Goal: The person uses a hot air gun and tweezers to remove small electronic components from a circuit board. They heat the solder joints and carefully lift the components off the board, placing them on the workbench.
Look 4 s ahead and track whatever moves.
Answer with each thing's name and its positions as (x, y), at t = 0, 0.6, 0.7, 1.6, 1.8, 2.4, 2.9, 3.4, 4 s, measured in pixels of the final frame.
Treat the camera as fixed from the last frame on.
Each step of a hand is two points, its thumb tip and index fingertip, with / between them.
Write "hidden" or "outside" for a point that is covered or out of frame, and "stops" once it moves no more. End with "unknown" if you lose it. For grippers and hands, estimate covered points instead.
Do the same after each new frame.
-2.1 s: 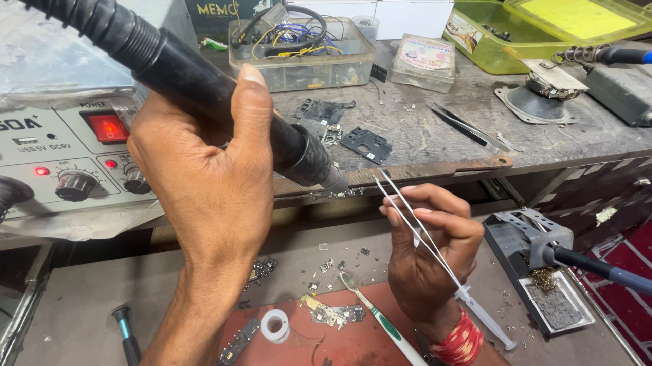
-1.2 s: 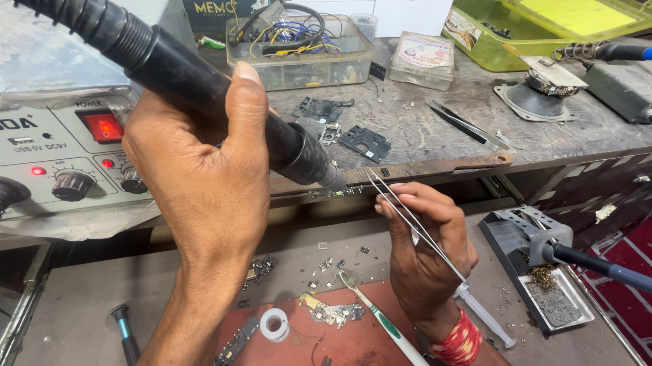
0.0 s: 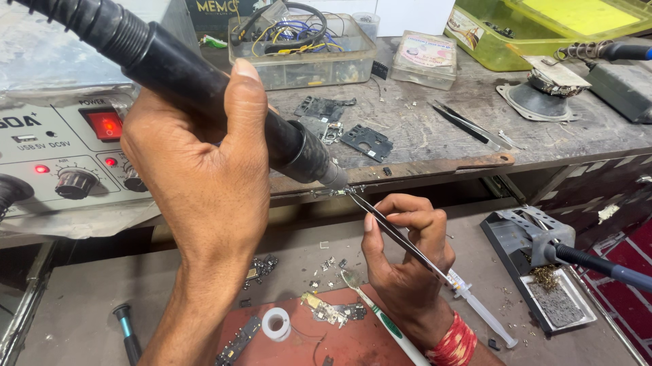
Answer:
black hot air gun: (212, 97) (212, 97) (212, 97) (217, 98) (216, 98) (222, 101) (200, 91) (144, 80) (141, 73)
metal tweezers: (400, 238) (399, 238) (399, 238) (413, 237) (416, 236) (417, 235) (415, 233) (460, 199) (460, 194)
left hand: (248, 67)/(245, 96) (245, 71)/(243, 99) (247, 69)/(245, 98) (250, 70)/(246, 96) (248, 70)/(245, 95) (254, 75)/(251, 99) (234, 68)/(235, 102) (177, 35)/(195, 92) (175, 38)/(196, 80)
right hand: (369, 217)/(393, 216) (367, 215)/(392, 216) (367, 215)/(391, 216) (380, 212)/(408, 211) (384, 211)/(411, 210) (385, 209)/(413, 208) (383, 209)/(411, 207) (428, 181)/(446, 179) (429, 180)/(443, 174)

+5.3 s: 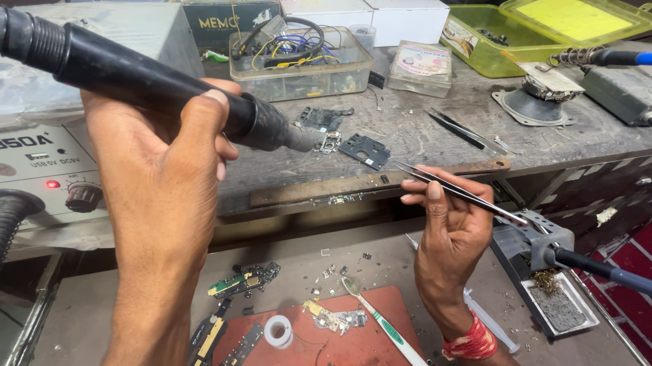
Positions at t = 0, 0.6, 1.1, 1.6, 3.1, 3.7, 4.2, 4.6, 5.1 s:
black hot air gun: (163, 89) (151, 88) (129, 83) (128, 85) (139, 88) (141, 87) (157, 91) (150, 89) (147, 87)
metal tweezers: (461, 194) (461, 190) (447, 185) (446, 182) (437, 189) (436, 190) (428, 189) stops
left hand: (211, 93)/(161, 71) (195, 86)/(145, 67) (174, 76)/(149, 69) (173, 78)/(158, 77) (180, 80)/(141, 64) (184, 83)/(144, 65) (199, 86)/(156, 68) (195, 86)/(151, 68) (193, 85)/(151, 69)
right hand: (435, 185)/(442, 176) (444, 185)/(443, 176) (428, 183)/(436, 175) (435, 181)/(440, 175) (420, 188)/(426, 183) (418, 188)/(424, 183) stops

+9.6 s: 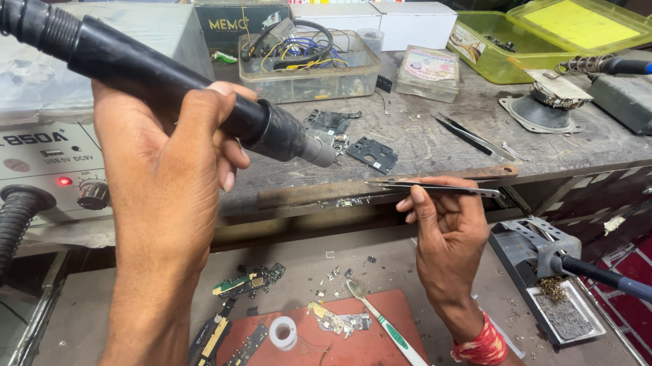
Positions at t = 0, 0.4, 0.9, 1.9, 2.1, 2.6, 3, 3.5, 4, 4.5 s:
black hot air gun: (173, 87) (172, 88) (171, 89) (173, 89) (175, 90) (187, 93) (206, 97) stops
metal tweezers: (433, 188) (434, 191) (430, 190) (431, 189) (433, 189) (435, 189) (420, 214) (392, 244) stops
left hand: (218, 88)/(175, 69) (218, 87)/(175, 66) (219, 88)/(178, 67) (220, 88)/(176, 67) (221, 89)/(178, 68) (229, 91)/(191, 69) (248, 99)/(207, 68) (251, 99)/(214, 73) (256, 99)/(215, 71) (251, 101)/(210, 65)
right hand: (416, 191)/(423, 182) (414, 194)/(425, 182) (412, 193)/(421, 181) (413, 191)/(421, 182) (414, 191)/(423, 182) (416, 190)/(421, 185) (399, 212)/(413, 199) (370, 230)/(386, 224) stops

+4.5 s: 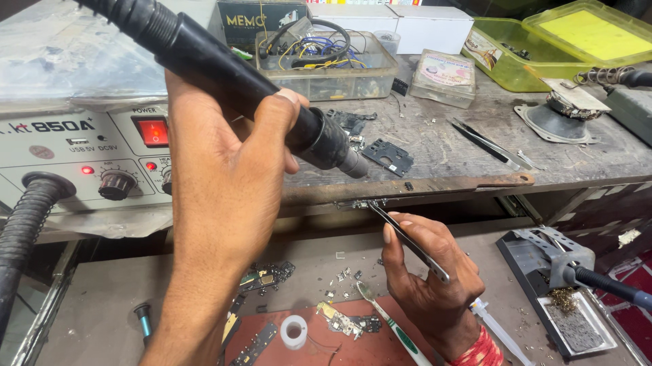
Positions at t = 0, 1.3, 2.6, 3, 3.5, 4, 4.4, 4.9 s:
black hot air gun: (242, 91) (229, 86) (248, 92) (247, 92) (262, 95) (274, 103) stops
metal tweezers: (409, 242) (408, 244) (395, 246) stops
left hand: (286, 97)/(246, 60) (272, 91)/(233, 60) (300, 97)/(261, 74) (299, 97)/(263, 81) (302, 102)/(266, 81) (311, 109)/(279, 81) (312, 112)/(278, 88) (311, 113)/(273, 75)

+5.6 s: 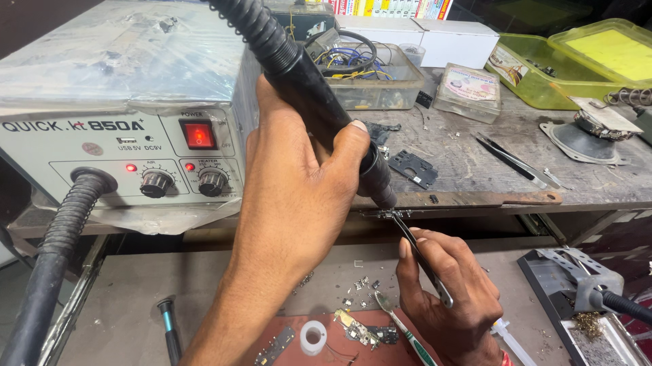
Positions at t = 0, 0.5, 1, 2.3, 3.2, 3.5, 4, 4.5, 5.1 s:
black hot air gun: (321, 114) (306, 108) (305, 105) (302, 103) (293, 101) stops
metal tweezers: (422, 258) (499, 236) (523, 217) (512, 219) (512, 197) (508, 199) (504, 204) stops
left hand: (356, 123)/(320, 91) (342, 117)/(309, 82) (349, 118)/(310, 90) (343, 113)/(315, 87) (336, 102)/(308, 83) (333, 103)/(303, 79) (333, 103)/(305, 80) (332, 103)/(307, 83) (330, 104)/(301, 79)
right hand: (403, 242)/(418, 241) (473, 223)/(494, 221) (500, 208)/(515, 209) (488, 210)/(502, 206) (493, 199)/(496, 192) (488, 200)/(494, 194) (483, 204)/(490, 197) stops

